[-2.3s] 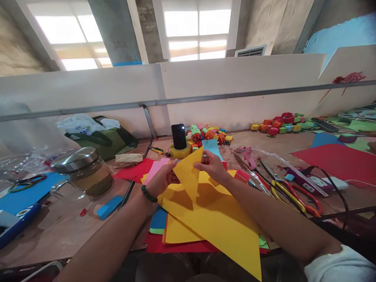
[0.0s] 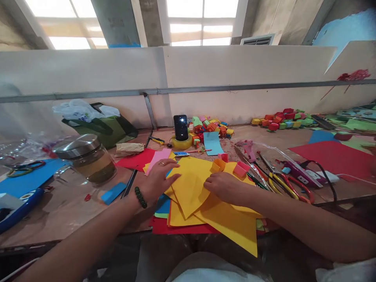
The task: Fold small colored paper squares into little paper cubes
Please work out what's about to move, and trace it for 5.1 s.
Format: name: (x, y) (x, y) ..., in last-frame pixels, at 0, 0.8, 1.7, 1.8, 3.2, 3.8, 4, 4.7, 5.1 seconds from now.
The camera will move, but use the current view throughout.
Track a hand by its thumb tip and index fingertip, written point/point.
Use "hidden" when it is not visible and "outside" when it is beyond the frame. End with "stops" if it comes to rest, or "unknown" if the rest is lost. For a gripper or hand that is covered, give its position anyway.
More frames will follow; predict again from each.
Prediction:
yellow paper square: (190, 185) (201, 185) (192, 187) (192, 188) (195, 188) (200, 190) (196, 191) (200, 190) (199, 189)
left hand: (183, 180)/(183, 172) (187, 188)/(181, 196) (191, 182)/(189, 175) (191, 181)/(189, 182) (184, 184)/(196, 180) (185, 196)/(187, 204) (185, 196)/(189, 204) (185, 201)/(189, 206) (173, 200)/(178, 202)
right hand: (215, 188)/(211, 191) (210, 187)/(218, 193) (190, 185)/(207, 181) (189, 184)/(206, 182) (195, 178)/(205, 183) (199, 180)/(200, 174) (201, 188)/(197, 194) (218, 203)/(222, 208) (228, 204)/(225, 206)

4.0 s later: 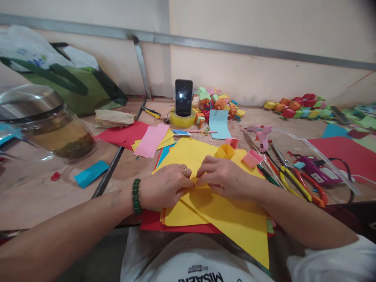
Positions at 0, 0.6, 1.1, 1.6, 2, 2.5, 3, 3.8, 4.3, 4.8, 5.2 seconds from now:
yellow paper square: (197, 180) (201, 180) (201, 179) (197, 177) (199, 177) (202, 175) (195, 141) (198, 154) stops
left hand: (183, 186)/(187, 195) (182, 192)/(186, 196) (167, 190)/(174, 192) (152, 193)/(171, 188) (150, 194)/(168, 189) (196, 185)/(190, 185) (188, 141)/(189, 145) (198, 152)/(195, 148) (199, 155)/(196, 148) (199, 155)/(195, 149) (188, 144)/(185, 134)
right hand: (204, 178)/(198, 185) (223, 197)/(225, 201) (235, 199)/(228, 199) unknown

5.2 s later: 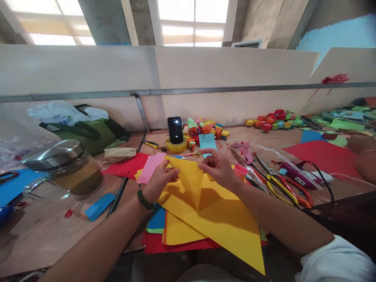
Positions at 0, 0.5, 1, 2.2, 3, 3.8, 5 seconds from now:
yellow paper square: (189, 175) (189, 191) (188, 196) (179, 200) (177, 197) (182, 200) (188, 205)
left hand: (181, 167)/(179, 159) (204, 238)/(199, 201) (196, 265)/(191, 203) (197, 265)/(192, 212) (198, 264)/(192, 210) (195, 272)/(198, 219) (179, 207)/(181, 187)
right hand: (199, 164)/(200, 154) (197, 180)/(190, 173) (197, 182)/(191, 177) (189, 202)/(174, 193) (183, 177)/(170, 176) (185, 185)/(175, 189) (211, 252)/(208, 254)

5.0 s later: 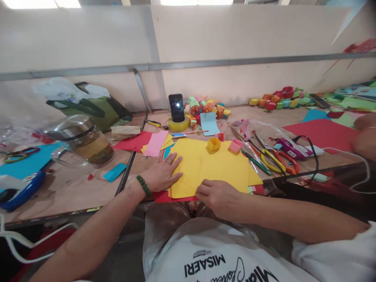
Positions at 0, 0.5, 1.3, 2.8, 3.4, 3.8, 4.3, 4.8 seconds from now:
yellow paper square: (188, 172) (191, 163) (189, 159) (186, 156) (176, 133) (180, 143) (182, 144) (183, 146)
left hand: (181, 174)/(182, 159) (180, 166)/(181, 167) (179, 159)/(182, 160) unknown
right hand: (206, 204)/(204, 205) (202, 157)/(188, 153) (187, 147)/(183, 146) (190, 141)/(186, 144) (197, 129)/(190, 128) (189, 141)/(187, 139) (190, 138)/(191, 143) (185, 146)/(192, 150)

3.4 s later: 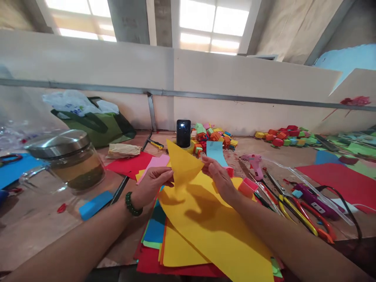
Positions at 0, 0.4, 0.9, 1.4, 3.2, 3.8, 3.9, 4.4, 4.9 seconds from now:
yellow paper square: (183, 166) (186, 179) (187, 180) (188, 182) (181, 176) (183, 172) (185, 173) (185, 171) (188, 169)
left hand: (176, 173)/(177, 180) (185, 181)/(181, 183) (187, 179)/(183, 178) (197, 200)/(185, 164) unknown
right hand: (208, 165)/(199, 160) (198, 180)/(194, 174) (200, 176)/(199, 180) (193, 187)/(199, 190) (201, 174)/(209, 180) (202, 178)/(199, 180) (202, 179)/(200, 181) (194, 183)/(194, 164) (196, 181)/(196, 168)

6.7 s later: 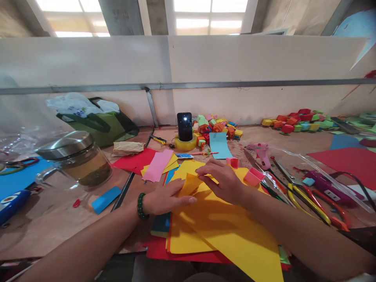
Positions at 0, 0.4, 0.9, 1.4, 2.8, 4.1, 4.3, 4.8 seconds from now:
yellow paper square: (190, 185) (194, 182) (188, 181) (190, 191) (187, 169) (194, 163) stops
left hand: (199, 196)/(193, 199) (188, 181)/(197, 196) (185, 173)/(199, 185) (193, 182)/(200, 191) (173, 161)/(177, 161) (186, 177)/(183, 154) (187, 171)/(180, 159) (183, 166)/(184, 164)
right hand: (202, 175)/(194, 176) (198, 184)/(195, 180) (204, 175)/(194, 172) (201, 178)/(193, 178) (205, 178)/(202, 176) (202, 164)/(209, 166) (201, 166)/(211, 169) (203, 165)/(210, 148)

